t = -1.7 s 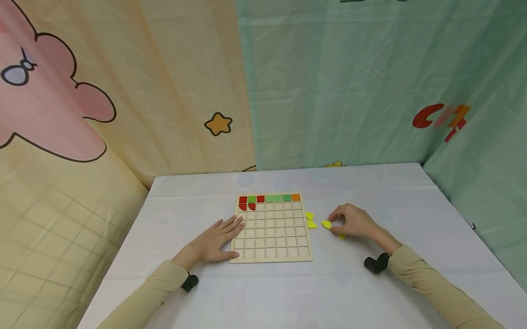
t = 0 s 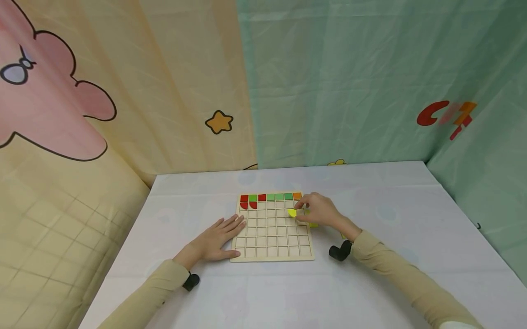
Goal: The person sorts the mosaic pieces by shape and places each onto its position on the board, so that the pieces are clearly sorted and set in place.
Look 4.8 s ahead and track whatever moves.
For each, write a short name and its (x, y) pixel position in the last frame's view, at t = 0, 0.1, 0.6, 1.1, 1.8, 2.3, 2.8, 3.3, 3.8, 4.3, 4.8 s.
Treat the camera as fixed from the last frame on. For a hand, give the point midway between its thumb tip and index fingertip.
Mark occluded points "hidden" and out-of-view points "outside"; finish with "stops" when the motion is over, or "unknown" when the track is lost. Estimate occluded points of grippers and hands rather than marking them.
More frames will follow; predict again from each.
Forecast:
yellow quarter-circle mosaic piece: (292, 213) (290, 213) (279, 208) (270, 206) (263, 204) stops
right hand: (294, 216) (291, 215) (280, 211) (272, 208) (263, 207) stops

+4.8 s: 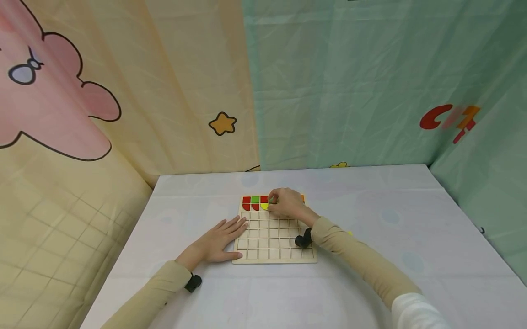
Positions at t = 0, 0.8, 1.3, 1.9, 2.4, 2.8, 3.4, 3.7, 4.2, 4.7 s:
right hand: (266, 206) (289, 203) (302, 204) (321, 208) (334, 213) (342, 219) (347, 232) (348, 236) (347, 238) (349, 242)

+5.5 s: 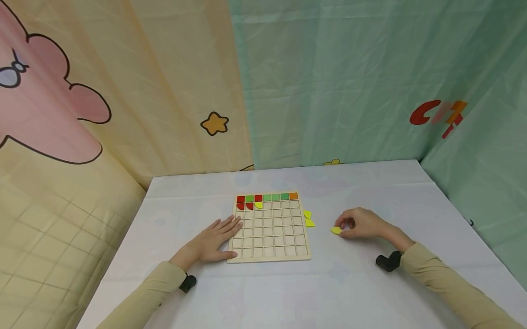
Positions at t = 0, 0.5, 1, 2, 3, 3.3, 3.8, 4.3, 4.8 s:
yellow quarter-circle mosaic piece: (336, 230) (326, 224) (316, 217) (293, 216) (281, 212) (276, 207) (269, 204) stops
right hand: (338, 233) (329, 227) (318, 220) (294, 218) (281, 215) (276, 211) (269, 206) stops

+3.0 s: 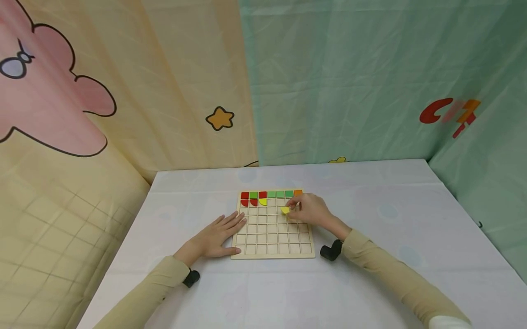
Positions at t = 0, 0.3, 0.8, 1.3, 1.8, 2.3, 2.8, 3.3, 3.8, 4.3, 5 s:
yellow quarter-circle mosaic piece: (286, 210) (281, 205) (274, 201) stops
right hand: (285, 213) (281, 208) (274, 204) (271, 204) (271, 203) (270, 203) (271, 203) (271, 203) (276, 196) (287, 195) (304, 200)

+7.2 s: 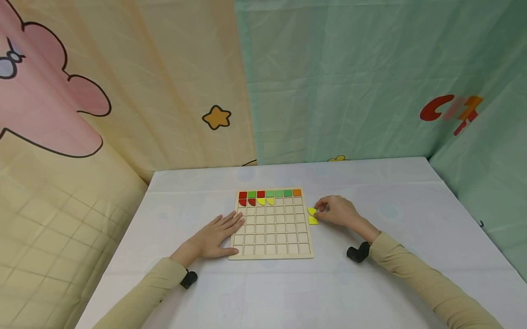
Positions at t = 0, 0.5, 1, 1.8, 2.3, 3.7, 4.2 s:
yellow quarter-circle mosaic piece: (312, 211) (315, 211) (315, 211) (315, 211) (315, 211) (305, 203) (299, 201)
right hand: (314, 214) (314, 215) (315, 215) (316, 214) (317, 214) (307, 205) (301, 203)

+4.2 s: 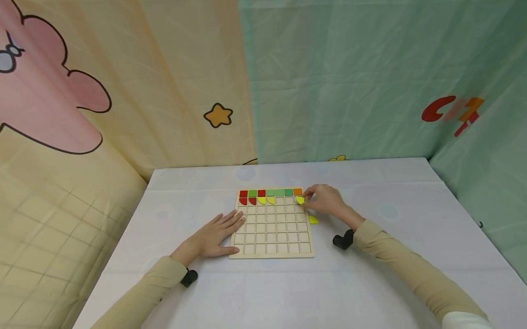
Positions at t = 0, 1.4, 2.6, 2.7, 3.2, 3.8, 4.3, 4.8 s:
yellow quarter-circle mosaic piece: (301, 200) (282, 198) stops
right hand: (302, 203) (283, 201) (280, 202) (279, 202) (279, 201) (281, 201) (286, 200) (297, 200)

